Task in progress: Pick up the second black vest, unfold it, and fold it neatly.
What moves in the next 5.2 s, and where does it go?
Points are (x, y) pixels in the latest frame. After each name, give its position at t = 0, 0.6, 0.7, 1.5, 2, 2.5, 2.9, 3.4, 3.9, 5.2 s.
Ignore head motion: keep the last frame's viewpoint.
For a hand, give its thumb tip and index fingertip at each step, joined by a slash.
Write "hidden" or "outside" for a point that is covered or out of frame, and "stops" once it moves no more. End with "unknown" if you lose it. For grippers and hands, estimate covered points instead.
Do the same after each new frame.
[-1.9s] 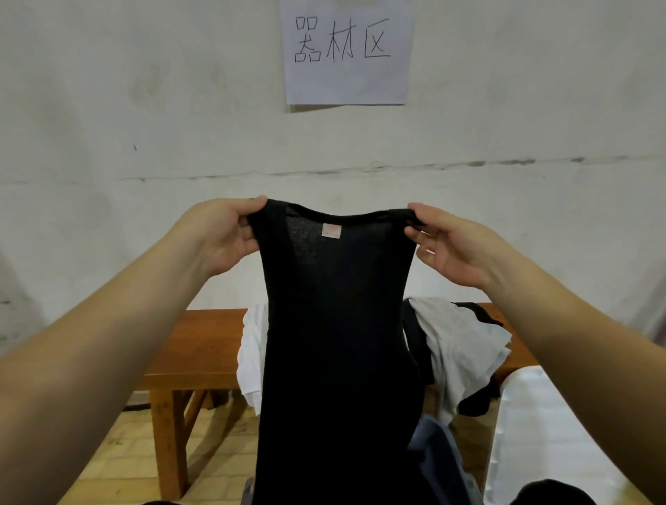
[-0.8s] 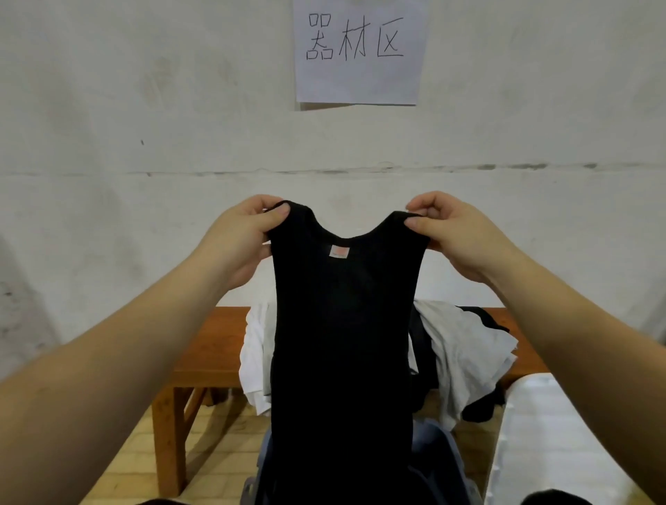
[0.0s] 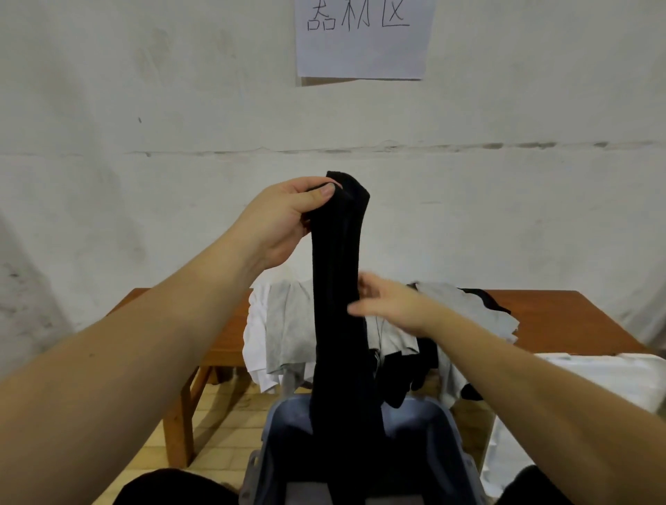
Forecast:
black vest: (340, 333) (317, 354) (314, 354) (350, 349) (354, 350) (374, 338) (358, 347) (346, 348) (339, 318) (350, 299)
left hand: (332, 191)/(344, 189) (311, 190)/(320, 186) (297, 190)/(307, 186) (338, 192)/(339, 188) (335, 339)/(346, 321) (344, 335)/(343, 330) (314, 298)/(322, 294) (246, 235)/(258, 241) (201, 230)/(201, 230) (207, 223)/(215, 224)
right hand: (348, 315)/(339, 293) (349, 369)/(358, 371) (358, 360)/(364, 364) (340, 317)/(334, 314) (376, 276)/(362, 269) (391, 255)/(369, 250) (420, 249)/(400, 246) (455, 259)/(444, 260) (482, 239)/(481, 238) (499, 232)/(482, 232)

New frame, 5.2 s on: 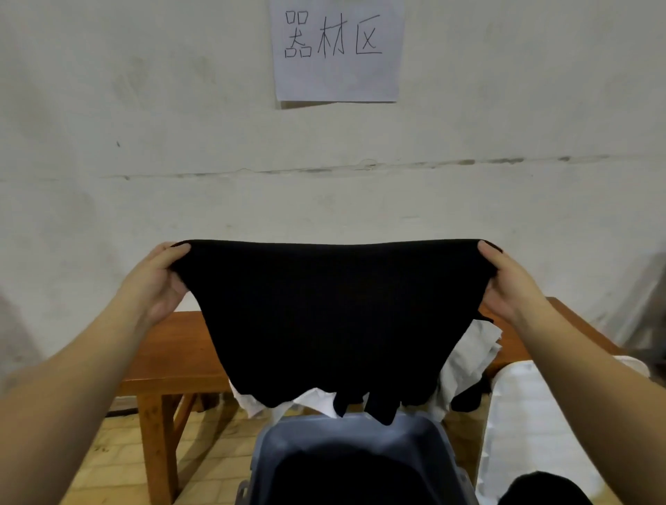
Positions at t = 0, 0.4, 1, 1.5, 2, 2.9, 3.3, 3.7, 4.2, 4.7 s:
black vest: (335, 318) (334, 335) (346, 336) (354, 335) (332, 332) (307, 333) (294, 325) (291, 320) (290, 311) (293, 349)
left hand: (189, 247)/(197, 248) (185, 254)/(195, 249) (358, 224)/(370, 219) (362, 229)/(361, 228) (322, 280)/(321, 296) (245, 257)/(252, 255) (223, 253)/(228, 248) (227, 249)/(234, 245) (243, 247)/(247, 246) (245, 348)/(252, 344)
right hand: (475, 246)/(460, 246) (482, 251)/(470, 253) (347, 235)/(348, 231) (342, 235)/(351, 232) (337, 239)/(345, 236) (378, 268)/(384, 272) (360, 262)/(357, 262) (347, 248)/(337, 249) (325, 246)/(322, 248) (337, 343)/(326, 341)

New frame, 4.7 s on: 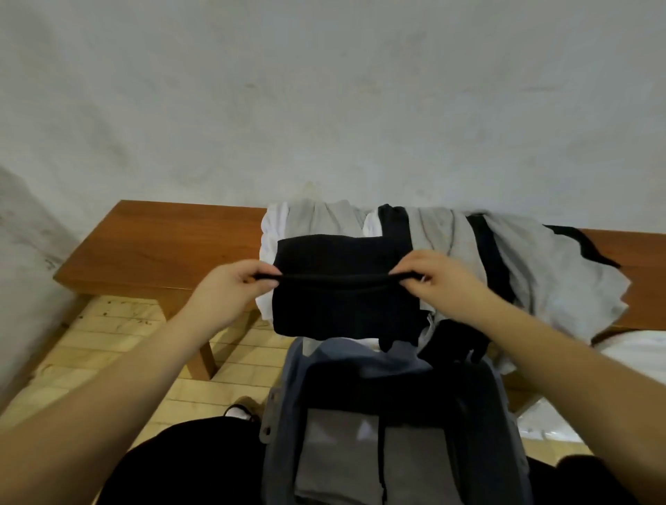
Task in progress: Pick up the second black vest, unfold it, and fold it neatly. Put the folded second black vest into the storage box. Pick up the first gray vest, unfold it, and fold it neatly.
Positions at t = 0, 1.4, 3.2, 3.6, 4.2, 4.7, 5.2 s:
black vest: (341, 286) (336, 355) (425, 435) (425, 431) (481, 498) stops
gray vest: (442, 235) (442, 235) (442, 235) (442, 235) (442, 235) (442, 235) (481, 262)
left hand: (275, 279)/(285, 274) (288, 305)/(287, 308) (384, 489)/(373, 498) (383, 476)/(381, 484) (394, 425)/(392, 431) (429, 327)/(434, 312) (432, 303)/(435, 294)
right hand: (402, 283)/(387, 278) (389, 333)/(380, 323) (460, 483)/(462, 480) (443, 488)/(443, 494) (449, 439)/(445, 450) (493, 330)/(483, 309) (461, 305)/(458, 281)

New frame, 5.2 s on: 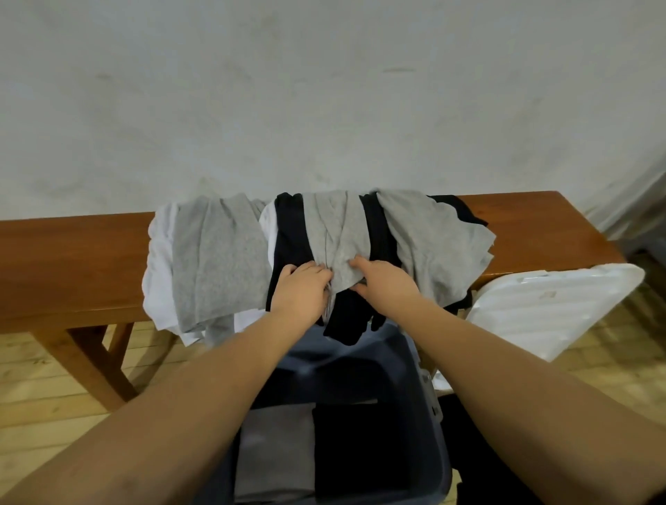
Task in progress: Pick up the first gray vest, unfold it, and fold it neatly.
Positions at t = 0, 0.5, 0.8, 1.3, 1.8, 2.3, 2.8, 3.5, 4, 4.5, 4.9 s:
gray vest: (337, 234) (337, 237) (335, 232) (340, 221) (353, 179) (309, 134) (248, 197) (306, 227) (260, 201) (286, 212) (299, 138)
left hand: (327, 282)/(331, 273) (329, 277)/(329, 284) (298, 222)/(301, 235) (230, 183)/(238, 180) (385, 199)/(351, 191) outside/(202, 20) outside outside/(258, 9) outside outside unknown
right hand: (353, 280)/(351, 258) (360, 267)/(352, 265) (376, 228)/(368, 224) (414, 130)/(394, 134) (371, 10)/(345, 11) outside (362, 86)/(365, 102) outside/(258, 4) (388, 185)/(376, 193) outside unknown

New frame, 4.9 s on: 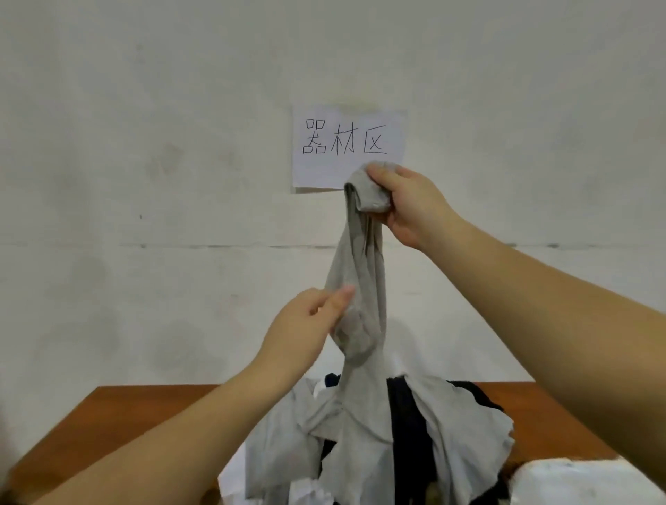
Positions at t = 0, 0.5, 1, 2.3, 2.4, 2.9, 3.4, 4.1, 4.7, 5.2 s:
gray vest: (361, 344) (376, 346) (353, 352) (356, 384) (358, 390) (360, 405) (345, 409) (309, 429) (317, 437) (347, 489)
left hand: (355, 285)/(343, 321) (298, 244)/(301, 249) (277, 203)/(274, 196) (351, 237)/(358, 235) (353, 253)/(360, 251) (351, 264)/(358, 262) (331, 259)/(342, 256) (287, 271)/(301, 269) (307, 281)/(309, 278) (338, 418)/(326, 403)
right hand: (367, 169)/(361, 168) (417, 189)/(412, 188) (433, 193)/(423, 182) (364, 225)/(357, 229) (361, 240)/(355, 245) (367, 274)/(362, 281) (374, 413)/(376, 414) (348, 441)/(365, 427) (339, 420)/(331, 397) (365, 408)/(353, 397)

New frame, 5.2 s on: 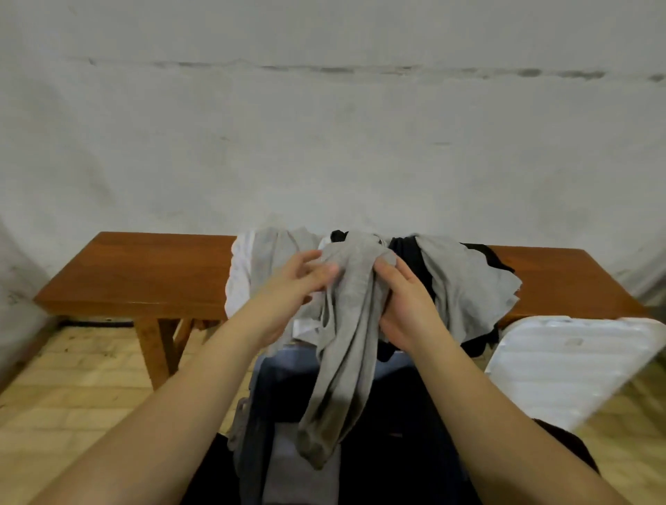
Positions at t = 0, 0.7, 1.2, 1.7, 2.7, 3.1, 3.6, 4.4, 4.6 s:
gray vest: (347, 333) (343, 346) (346, 327) (347, 335) (355, 297) (366, 324) (370, 267) (381, 242) (377, 227)
left hand: (340, 268)/(327, 254) (275, 277)/(273, 283) (226, 249)/(222, 252) (205, 265)/(223, 265) (219, 207)/(228, 215) (247, 124)/(262, 141) (409, 107)/(438, 107) (330, 240)/(320, 238) (302, 168)/(298, 173)
right hand: (373, 261)/(359, 249) (433, 292)/(426, 295) (489, 273)/(486, 271) (490, 280)/(477, 274) (507, 231)/(484, 238) (513, 155)/(498, 161) (383, 122)/(402, 115) (412, 113)/(436, 111) (439, 115)/(462, 114)

